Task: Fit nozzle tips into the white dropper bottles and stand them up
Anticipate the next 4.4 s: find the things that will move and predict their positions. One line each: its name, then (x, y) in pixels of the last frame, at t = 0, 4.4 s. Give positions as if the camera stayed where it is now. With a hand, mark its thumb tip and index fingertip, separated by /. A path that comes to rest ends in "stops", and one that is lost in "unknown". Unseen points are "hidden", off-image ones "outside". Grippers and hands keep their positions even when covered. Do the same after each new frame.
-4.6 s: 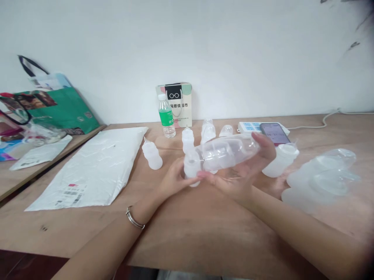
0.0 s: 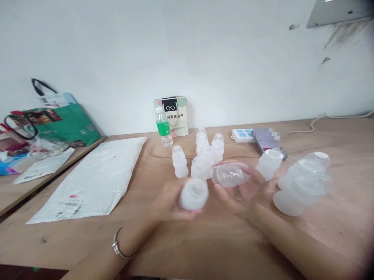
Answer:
white plastic bottle: (268, 165) (213, 189)
left hand: (196, 210)/(195, 182) (204, 206)/(204, 185)
right hand: (217, 185)/(243, 169) (219, 186)/(215, 173)

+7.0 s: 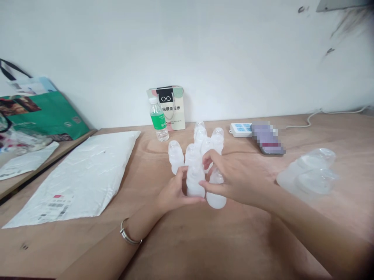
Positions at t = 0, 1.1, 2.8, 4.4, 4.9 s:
white plastic bottle: (216, 192) (225, 204) (232, 194) hidden hidden
clear dome cap: (217, 176) (232, 178) (233, 166) (169, 180) (169, 180)
left hand: (202, 201)/(193, 169) (246, 187)/(231, 179) (248, 177)/(226, 158) (272, 228)/(268, 196) (248, 207)/(261, 200)
right hand: (203, 182)/(207, 169) (224, 185)/(218, 175) (228, 195)/(226, 169) unknown

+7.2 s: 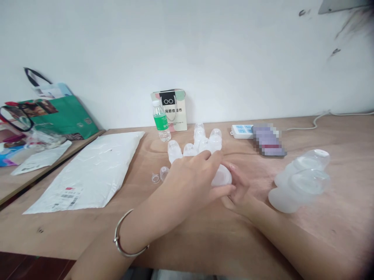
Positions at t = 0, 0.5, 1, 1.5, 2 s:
white screw collar: (221, 176) (227, 178) (196, 167) (165, 199) hidden
left hand: (229, 184)/(215, 168) (225, 192)/(237, 172) (219, 171)/(199, 161) (167, 201)/(166, 183) (202, 184)/(188, 169)

